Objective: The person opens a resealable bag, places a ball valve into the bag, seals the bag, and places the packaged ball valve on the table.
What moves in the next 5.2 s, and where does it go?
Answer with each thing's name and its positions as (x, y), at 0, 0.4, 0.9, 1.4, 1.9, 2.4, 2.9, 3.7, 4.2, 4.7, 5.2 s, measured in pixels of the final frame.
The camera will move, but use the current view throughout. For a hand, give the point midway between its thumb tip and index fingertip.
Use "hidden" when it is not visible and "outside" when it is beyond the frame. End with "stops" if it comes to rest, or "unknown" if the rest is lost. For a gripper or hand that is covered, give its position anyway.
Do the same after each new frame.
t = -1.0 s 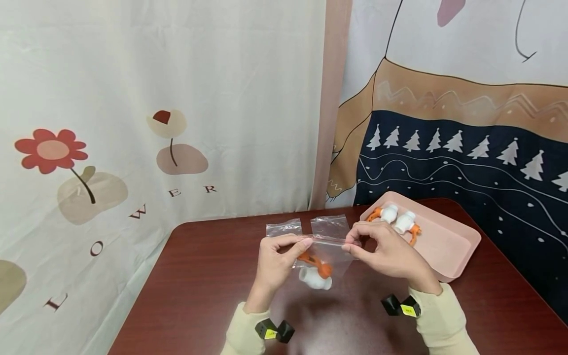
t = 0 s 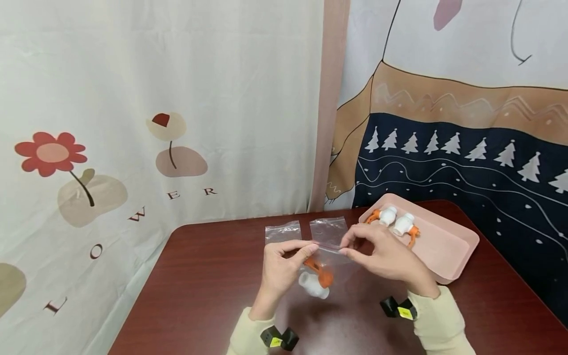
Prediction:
clear resealable bag containing a ball valve: (317, 273) (323, 277) (319, 275) (318, 270) (315, 263) (319, 261) (333, 258) (335, 260) (322, 263) (292, 255) (260, 245)
left hand: (310, 246) (318, 250) (313, 248) (304, 243) (296, 239) (297, 237) (300, 237) (313, 255) (300, 256) (273, 250) (241, 239)
right hand: (335, 253) (318, 255) (321, 256) (327, 253) (337, 250) (342, 247) (341, 237) (344, 234) (335, 239) (357, 241) (390, 246)

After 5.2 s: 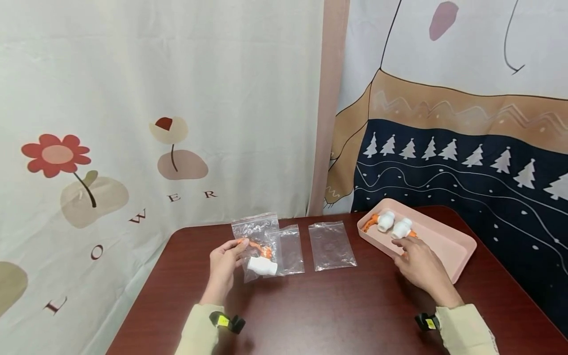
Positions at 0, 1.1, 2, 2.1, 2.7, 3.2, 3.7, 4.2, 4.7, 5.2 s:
clear resealable bag containing a ball valve: (258, 248) (223, 253) stops
empty clear resealable bag: (284, 250) (284, 250) (284, 250) (284, 250) (284, 250) (284, 250) (283, 250) (283, 253) (283, 262) (284, 266)
left hand: (240, 241) (208, 249) (199, 250) (197, 250) (218, 238) (253, 238) (278, 253) (281, 265) (282, 274) (282, 278)
right hand: (387, 250) (397, 259) stops

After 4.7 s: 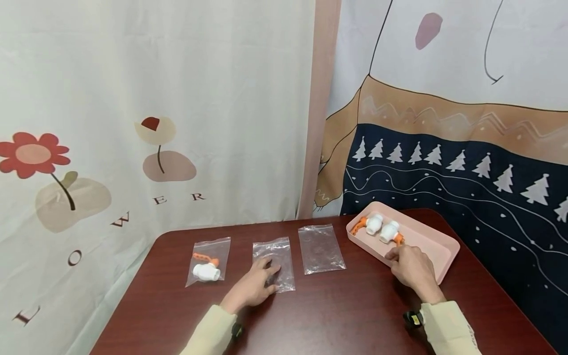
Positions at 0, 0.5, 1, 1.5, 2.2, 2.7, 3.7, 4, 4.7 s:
empty clear resealable bag: (273, 265) (274, 269) (274, 271) (274, 271) (276, 273) (275, 276) (275, 268) (280, 267) (292, 264)
left hand: (271, 278) (271, 282) (261, 257) (252, 255) (253, 257) (254, 252) (255, 238) (260, 237) (277, 238)
right hand: (385, 262) (385, 262) (385, 262) (385, 262) (385, 263) (385, 263) (386, 262) (386, 262) (353, 242)

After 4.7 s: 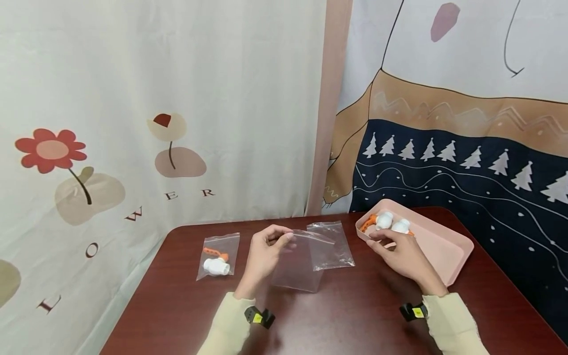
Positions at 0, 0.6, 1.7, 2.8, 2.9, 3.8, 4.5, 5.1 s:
empty clear resealable bag: (300, 260) (319, 272) (324, 272) (326, 272) (326, 272) (325, 269) stops
left hand: (286, 234) (307, 244) (306, 236) (322, 256) (322, 257) (320, 261) stops
right hand: (362, 240) (324, 248) (327, 258) (322, 257) (321, 260) (318, 257) (321, 258) (323, 256)

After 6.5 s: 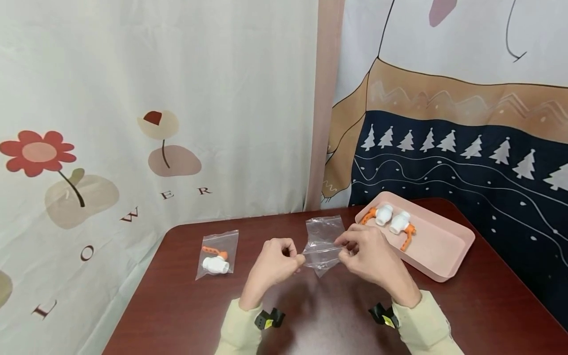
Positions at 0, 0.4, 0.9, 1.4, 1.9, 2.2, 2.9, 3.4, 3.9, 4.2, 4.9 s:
empty clear resealable bag: (322, 256) (323, 255) (324, 255) (325, 258) (315, 265) (311, 262) stops
left hand: (289, 262) (298, 247) (303, 247) (310, 249) (301, 242) (296, 240) stops
right hand: (333, 249) (331, 243) (331, 242) (336, 245) (330, 244) (342, 234) (373, 230) (385, 234) stops

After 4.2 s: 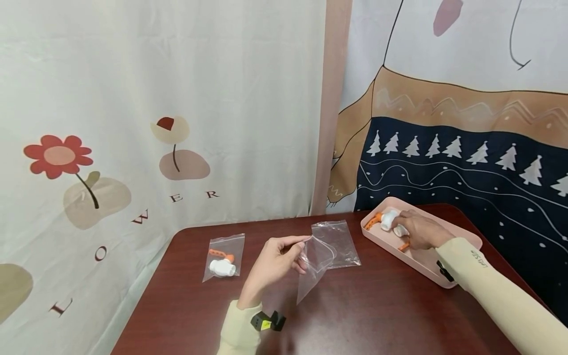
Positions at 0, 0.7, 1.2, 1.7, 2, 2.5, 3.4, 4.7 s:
empty clear resealable bag: (314, 265) (314, 266) (316, 266) (316, 266) (316, 266) (316, 266) (318, 267) (306, 277)
white ball valve with orange handle: (403, 233) (404, 233) (404, 231) (402, 226) (393, 225) (376, 227) (341, 231) (320, 246)
right hand: (392, 238) (394, 239) (393, 233) (393, 224) (388, 224) (372, 225) (337, 230) (314, 248)

